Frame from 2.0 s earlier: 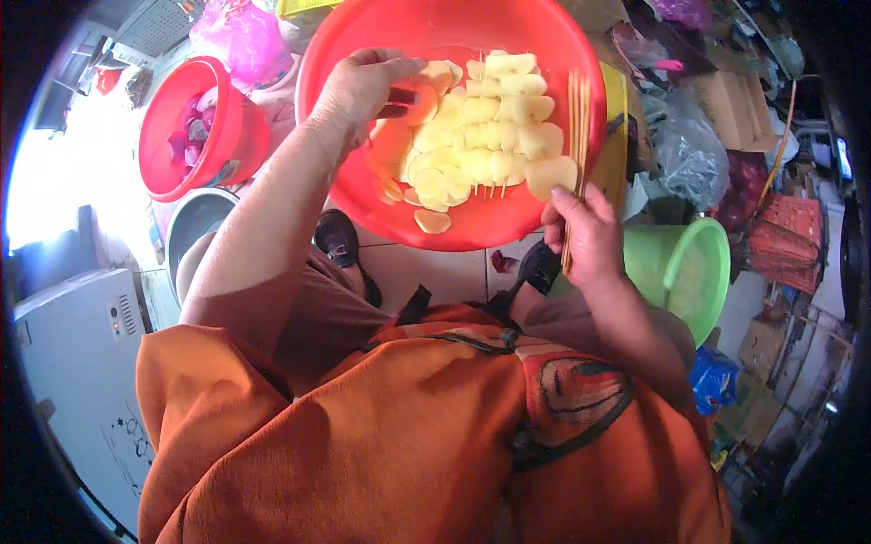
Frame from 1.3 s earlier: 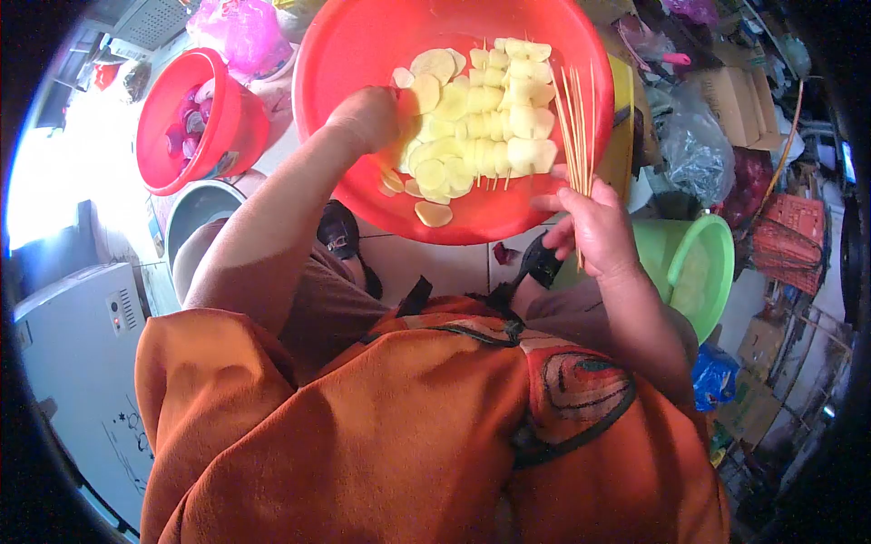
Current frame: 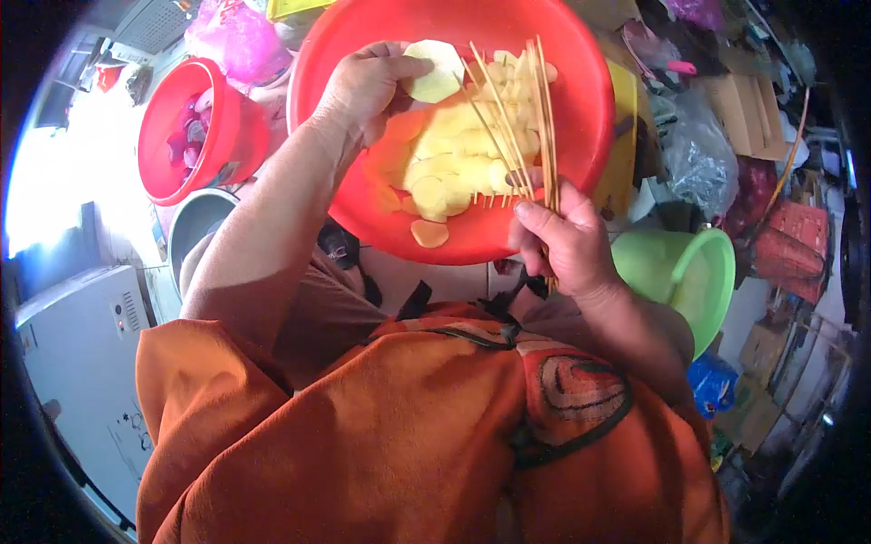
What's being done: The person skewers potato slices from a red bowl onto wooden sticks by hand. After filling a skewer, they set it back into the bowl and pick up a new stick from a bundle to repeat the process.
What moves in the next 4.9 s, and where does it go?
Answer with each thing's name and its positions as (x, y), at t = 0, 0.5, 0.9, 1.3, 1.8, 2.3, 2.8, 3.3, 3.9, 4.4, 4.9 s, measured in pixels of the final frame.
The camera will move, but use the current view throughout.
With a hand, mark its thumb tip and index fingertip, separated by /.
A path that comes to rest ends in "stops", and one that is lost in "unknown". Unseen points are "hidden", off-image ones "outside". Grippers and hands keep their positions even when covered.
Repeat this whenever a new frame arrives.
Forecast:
bundle of wooden skewers: (542, 160) (518, 166) (528, 162) (531, 167) (540, 161) (557, 153) (554, 152) (539, 160) (539, 159) (547, 161) (535, 161)
wooden skewer: (498, 147) (464, 143) (474, 147) (481, 156) (467, 130) (497, 114) (490, 114) (465, 126) (461, 126) (469, 127) (460, 130)
potato slice: (433, 71) (406, 68) (433, 87) (456, 115) (447, 101) (520, 162) (519, 165) (505, 183) (505, 187) (511, 187) (501, 189)
potato slice: hidden hidden hidden hidden hidden hidden hidden (396, 45) (378, 37) (408, 45) (402, 54)
left hand: (424, 62)/(424, 55) (396, 55)/(403, 54) (415, 65)/(422, 67) (445, 82)/(452, 94) (436, 76)/(443, 86) (390, 71)/(397, 73) (420, 113)/(421, 93) (382, 36)/(386, 37) (364, 15)/(372, 14) (392, 24)/(405, 29) (375, 26)/(390, 31)
right hand: (526, 203)/(516, 190) (504, 204)/(501, 197) (506, 200)/(507, 192) (510, 208)/(508, 199) (515, 190)/(512, 191) (529, 179)/(525, 177) (532, 179)/(526, 180) (519, 199)/(514, 194) (521, 201)/(511, 194) (526, 202)/(519, 195) (514, 206)/(509, 194)

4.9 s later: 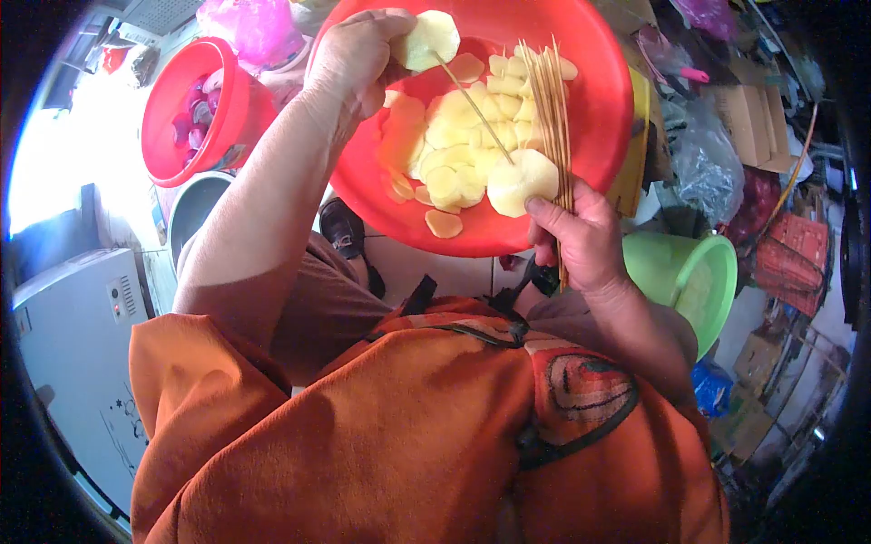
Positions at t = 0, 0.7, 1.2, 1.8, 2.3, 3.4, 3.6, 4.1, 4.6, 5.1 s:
bundle of wooden skewers: (558, 156) (570, 155) (596, 148) (578, 150) (556, 153) (558, 153) (559, 153) (563, 152) (567, 155) (594, 151)
wooden skewer: (485, 120) (506, 118) (536, 93) (509, 112) (473, 111) (479, 117) (484, 117) (489, 118) (501, 115) (534, 104)
potato slice: (523, 182) (534, 171) (561, 154) (541, 167) (521, 178) (521, 182) (521, 182) (526, 182) (531, 177) (558, 158)
potato slice: (427, 41) (509, 121) (541, 103) (514, 115) (487, 127) (491, 133) (493, 133) (498, 131) (508, 128) (539, 110)
potato slice: hidden hidden hidden hidden (401, 28) (422, 39) (444, 56) (434, 40) (485, 89) (520, 72)
left hand: (402, 10)/(416, 17) (502, 92)/(496, 105) (469, 102)/(458, 90) (441, 105)/(437, 98) (389, 24)/(396, 20) (398, 21)/(410, 23) (426, 32)/(437, 35) (410, 19)/(421, 22) (466, 64)/(483, 74) (461, 96)/(451, 88)
right hand: (536, 199)/(529, 188) (548, 186)/(541, 182) (574, 172)/(566, 168) (555, 183)/(548, 181) (537, 193)/(528, 186) (537, 197)/(529, 188) (536, 196)/(528, 187) (540, 198)/(533, 186) (544, 190)/(535, 183) (571, 175)/(563, 169)

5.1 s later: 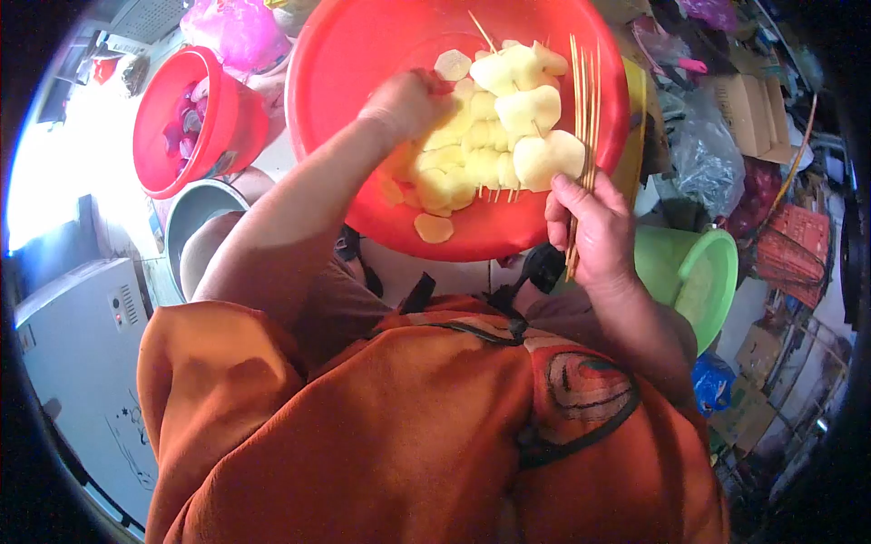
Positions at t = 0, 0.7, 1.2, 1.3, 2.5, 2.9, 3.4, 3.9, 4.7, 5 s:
bundle of wooden skewers: (587, 152) (560, 159) (546, 160) (547, 159) (544, 161) (545, 165) (564, 163) (564, 159) (554, 159) (553, 156)
wooden skewer: (523, 103) (483, 126) (464, 127) (464, 127) (469, 130) (473, 131) (495, 120) (491, 121) (472, 127) (474, 126)
potato slice: (548, 160) (523, 184) (508, 189) (509, 188) (510, 193) (511, 191) (527, 175) (527, 178) (516, 186) (517, 184)
potato slice: (528, 110) (494, 136) (475, 141) (477, 139) (481, 146) (481, 143) (501, 128) (498, 132) (483, 139) (485, 138)
potato slice: (506, 71) (465, 98) (441, 103) (442, 101) (449, 104) (453, 105) (475, 93) (473, 98) (451, 103) (453, 103)
potato slice: hidden (421, 71) (373, 35) (373, 34) (412, 60) (430, 77) (451, 67) (448, 74) (422, 76) (424, 76)
small potato slice: hidden hidden hidden hidden hidden hidden hidden hidden (383, 33) (404, 43)
left hand: (448, 96)/(439, 88) (412, 71)/(414, 70) (357, 29)/(365, 26) (355, 28)/(365, 24) (397, 32)/(412, 42) (417, 48)/(430, 61) (397, 118)/(393, 107) (408, 115)/(396, 98) (377, 34)/(387, 30) (387, 38)/(396, 33)
right hand: (562, 178)/(554, 171) (541, 199)/(535, 197) (526, 205)/(516, 198) (527, 205)/(517, 198) (524, 207)/(515, 193) (525, 205)/(518, 197) (544, 190)/(537, 185) (543, 191)/(536, 191) (535, 201)/(526, 195) (534, 199)/(525, 191)

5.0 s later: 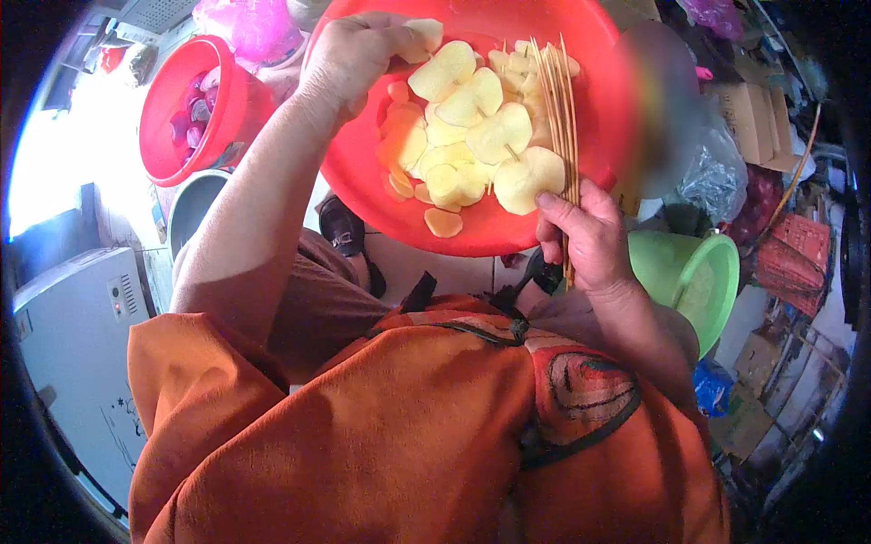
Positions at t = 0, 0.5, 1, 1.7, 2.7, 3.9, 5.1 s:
bundle of wooden skewers: (565, 154) (559, 158) (558, 161) (570, 182) (610, 192) (560, 165) (546, 170)
wooden skewer: (489, 121) (485, 130) (489, 133) (513, 140) (536, 102) (544, 123) (544, 123)
potato slice: (529, 180) (524, 192) (523, 194) (531, 211) (537, 162) hidden hidden
potato slice: (499, 133) (495, 145) (498, 146) (519, 159) (534, 112) hidden hidden
potato slice: (470, 98) (468, 108) (470, 109) (509, 118) (524, 72) hidden hidden
potato slice: (442, 71) (441, 78) (450, 81) (491, 82) (511, 39) hidden hidden
small potato slice: (422, 38) (421, 46) (436, 60) (480, 55) (504, 10) hidden hidden
potato slice: hidden hidden hidden hidden hidden (462, 118) (437, 56)
left hand: (406, 32)/(413, 28) (404, 27)/(416, 31) (428, 47)/(438, 57) (496, 108)/(500, 98) (529, 92)/(522, 53) (461, 107)/(458, 86) (430, 43)/(435, 39)
right hand: (546, 194)/(537, 187) (539, 207)/(532, 198) (538, 208)/(531, 195) (539, 229)/(535, 213) (583, 218)/(573, 208) (554, 211)/(538, 207) (541, 210)/(537, 211)

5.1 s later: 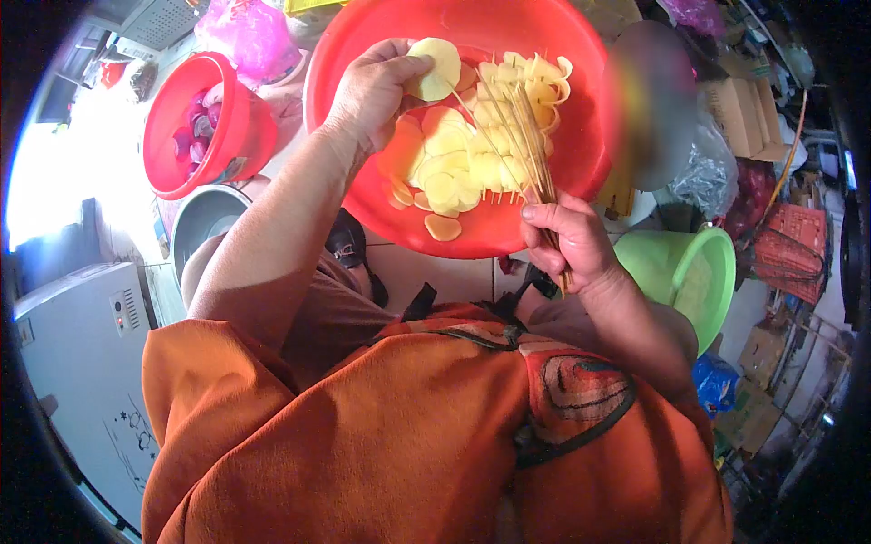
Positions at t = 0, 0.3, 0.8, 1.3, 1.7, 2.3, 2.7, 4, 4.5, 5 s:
bundle of wooden skewers: (536, 170) (543, 170) (544, 173) (553, 168) (556, 167) (563, 163) (561, 168) stops
wooden skewer: (493, 144) (496, 148) (490, 153) (480, 131) (489, 123) (496, 123) (492, 128) (469, 134) (466, 130) (474, 132)
potato slice: (431, 69) (450, 82) (454, 94) (445, 78) (516, 175) (523, 172) (522, 177) (514, 191) stops
potato slice: hidden hidden hidden hidden hidden hidden hidden (401, 65) (381, 45) (413, 60)
left hand: (424, 57)/(428, 54) (442, 64)/(450, 66) (439, 68)/(448, 73) (432, 51)/(445, 62) (503, 140)/(501, 148) (441, 167)/(435, 155) (432, 156)/(435, 143) (392, 58)/(394, 50) (366, 38)/(370, 34) (388, 43)/(394, 39)
right hand: (533, 207)/(530, 209) (535, 211)/(535, 216) (525, 220)/(523, 213) (532, 196)/(526, 198) (529, 194)/(525, 194) (541, 187)/(533, 190) (538, 194)/(531, 195) (532, 209)/(524, 206) stops

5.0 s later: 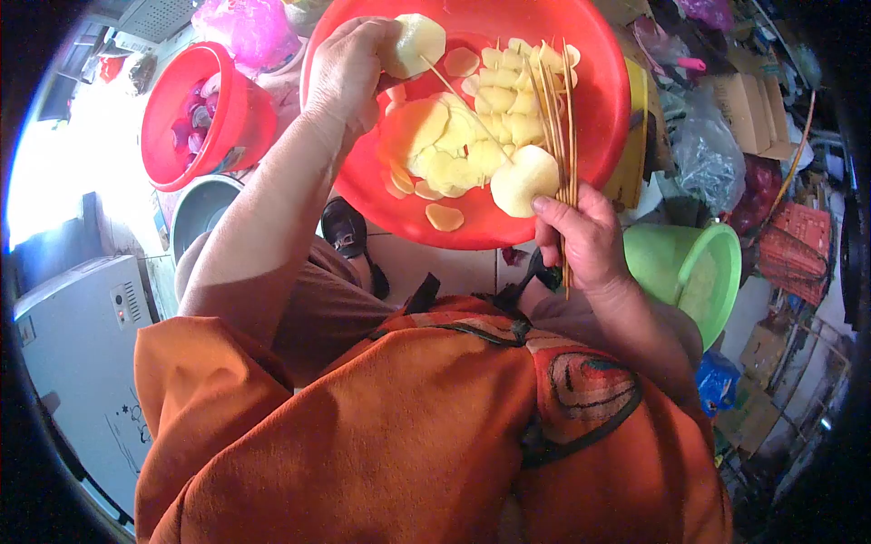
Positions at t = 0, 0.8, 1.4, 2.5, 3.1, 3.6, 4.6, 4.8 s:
wooden skewer: (478, 120) (492, 113) (499, 112) (470, 118) (477, 121) (485, 115) (490, 121) (480, 124)
potato slice: (414, 45) (501, 126) (507, 123) (485, 139) (490, 143) (497, 136) (498, 137) (492, 142)
potato slice: hidden hidden hidden (384, 24) (410, 40) (476, 101) (475, 103) (467, 109)
potato slice: hidden hidden hidden (424, 134) (424, 134) (422, 125) (419, 112) (418, 60)
left hand: (387, 27)/(394, 23) (491, 96)/(498, 112) (425, 114)/(414, 101) (362, 17)/(367, 11) (383, 17)/(395, 19) (466, 75)/(470, 87) (408, 107)/(416, 93) (406, 64)/(413, 58)

